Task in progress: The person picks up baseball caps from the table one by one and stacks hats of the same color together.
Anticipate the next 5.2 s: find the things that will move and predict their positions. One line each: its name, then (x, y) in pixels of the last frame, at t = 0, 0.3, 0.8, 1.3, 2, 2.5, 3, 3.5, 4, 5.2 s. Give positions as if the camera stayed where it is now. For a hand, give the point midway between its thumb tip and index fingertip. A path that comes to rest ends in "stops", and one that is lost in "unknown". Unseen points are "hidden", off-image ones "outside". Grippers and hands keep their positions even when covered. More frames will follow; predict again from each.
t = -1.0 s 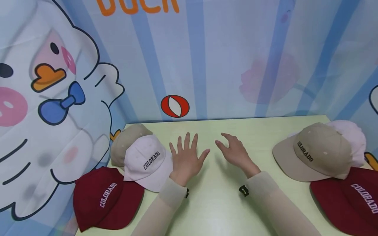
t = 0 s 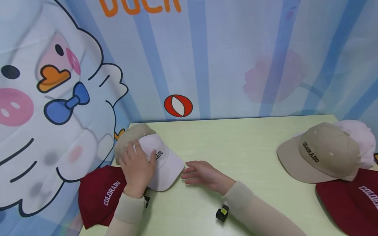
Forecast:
pale pink baseball cap: (156, 161) (155, 161) (157, 162) (165, 155) (182, 153) (199, 159) (204, 159) (201, 154) (197, 149) (196, 141)
left hand: (148, 144) (140, 150) (139, 147) (154, 135) (175, 131) (193, 135) (200, 134) (195, 128) (190, 125) (186, 123)
right hand: (186, 161) (185, 164) (182, 166) (189, 164) (208, 155) (215, 133) (215, 134) (216, 130) (211, 126) (210, 120)

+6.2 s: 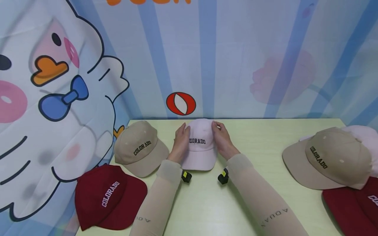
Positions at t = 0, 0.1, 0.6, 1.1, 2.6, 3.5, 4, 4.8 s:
beige baseball cap: (326, 159) (326, 159) (326, 159) (326, 159) (326, 159) (327, 160) (327, 159) (308, 156)
left hand: (186, 124) (187, 124) (194, 120) (218, 127) (274, 156) (281, 157) (280, 157) (264, 159)
right hand: (211, 121) (212, 122) (216, 122) (230, 126) (313, 142) (350, 143) (349, 143) (320, 135)

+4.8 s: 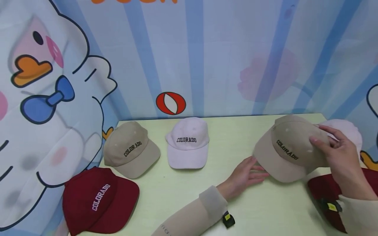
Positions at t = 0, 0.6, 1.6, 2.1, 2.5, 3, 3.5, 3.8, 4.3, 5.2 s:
beige baseball cap: (292, 149) (276, 155) (254, 171) (249, 173) (246, 171) (243, 166) (242, 159) (241, 157) (242, 151) (238, 146)
left hand: (253, 154) (236, 153) (234, 131) (231, 140) (227, 137) (224, 134) (219, 129) (220, 126) (223, 122) (217, 118)
right hand: (302, 129) (285, 132) (255, 140) (248, 139) (246, 137) (248, 138) (245, 139) (245, 136) (245, 131) (243, 127)

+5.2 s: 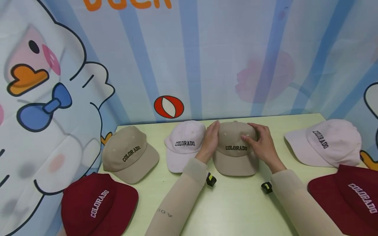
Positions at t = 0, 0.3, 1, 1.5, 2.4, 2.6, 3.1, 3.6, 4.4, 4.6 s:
left hand: (215, 120) (215, 123) (215, 124) (214, 124) (207, 131) (199, 134) (177, 144) (158, 144) (121, 140) (113, 140)
right hand: (241, 129) (241, 128) (239, 126) (239, 126) (233, 129) (227, 133) (201, 146) (183, 154) (166, 161) (164, 163)

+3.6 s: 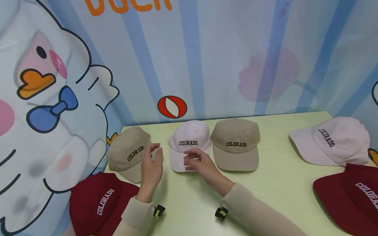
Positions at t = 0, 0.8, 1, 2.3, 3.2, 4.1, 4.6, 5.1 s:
beige baseball cap: (131, 152) (131, 152) (131, 152) (138, 153) (142, 149) (158, 151) (177, 156) (200, 163)
left hand: (162, 144) (125, 140) (118, 140) (121, 142) (125, 135) (143, 130) (161, 131) (186, 136)
right hand: (185, 154) (170, 160) (167, 162) (163, 162) (171, 162) (187, 164) (211, 149) (218, 132)

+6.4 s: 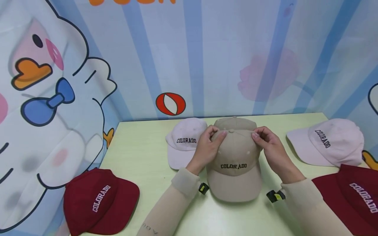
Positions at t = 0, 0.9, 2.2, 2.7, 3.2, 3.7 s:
beige baseball cap: (234, 164) (236, 150) (235, 147) stops
left hand: (221, 132) (220, 126) (226, 132) (228, 133) (238, 137) (260, 149)
right hand: (246, 132) (249, 123) (247, 122) (249, 124) (256, 131) (278, 142)

